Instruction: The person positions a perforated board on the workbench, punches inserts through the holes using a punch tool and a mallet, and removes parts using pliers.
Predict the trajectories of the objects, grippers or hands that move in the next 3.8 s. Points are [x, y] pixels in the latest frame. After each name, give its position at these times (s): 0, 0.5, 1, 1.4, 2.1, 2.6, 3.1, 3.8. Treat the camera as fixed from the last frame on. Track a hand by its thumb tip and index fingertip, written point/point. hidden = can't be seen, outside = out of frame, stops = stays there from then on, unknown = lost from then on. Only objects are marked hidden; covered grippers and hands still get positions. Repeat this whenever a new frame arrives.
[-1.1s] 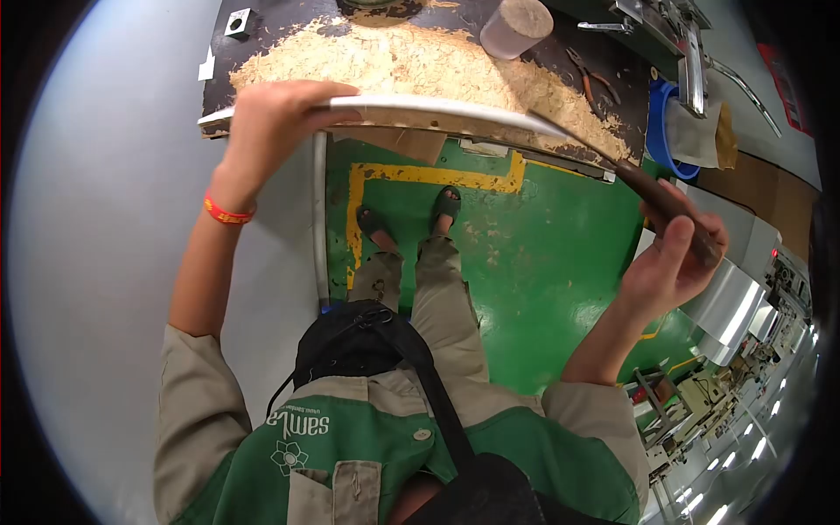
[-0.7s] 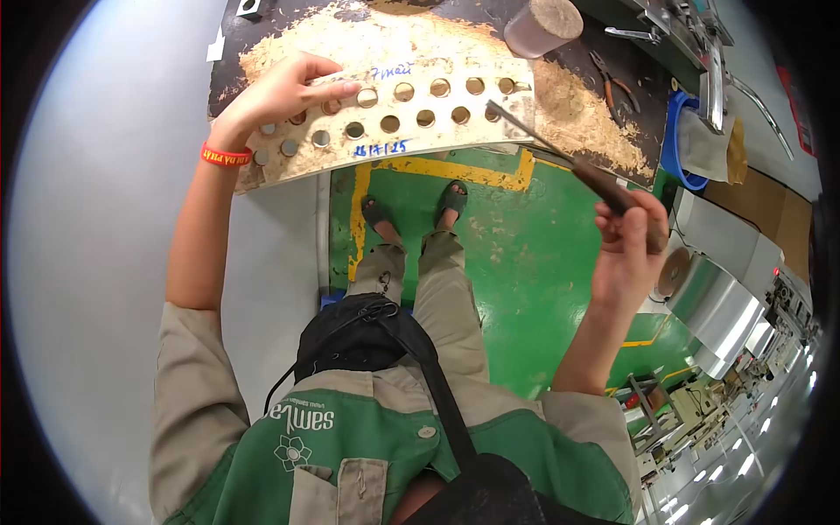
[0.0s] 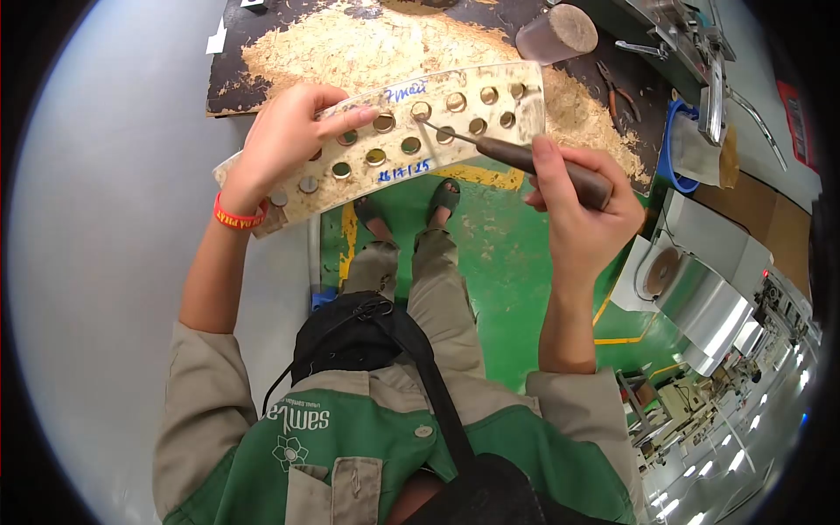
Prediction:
white perforated board: [387, 138] [387, 96] [385, 95] [377, 107] [273, 162] hidden hidden hidden
punch tool with dark handle: [512, 155] [450, 131] [425, 143] [454, 142] [355, 98] hidden hidden hidden
left hand: [373, 112]/[352, 119] [355, 64]/[361, 27] [374, 38]/outside [376, 39]/outside [303, 240]/[307, 226] [368, 236]/[366, 227] [374, 244]/[371, 234] [357, 240]/[355, 229]
right hand: [537, 145]/[546, 151] [457, 149]/[472, 129] [424, 183]/[435, 156] [462, 180]/[467, 153] [367, 108]/[360, 76] [415, 201]/[414, 195] [449, 148]/[461, 143] [336, 140]/[336, 133]

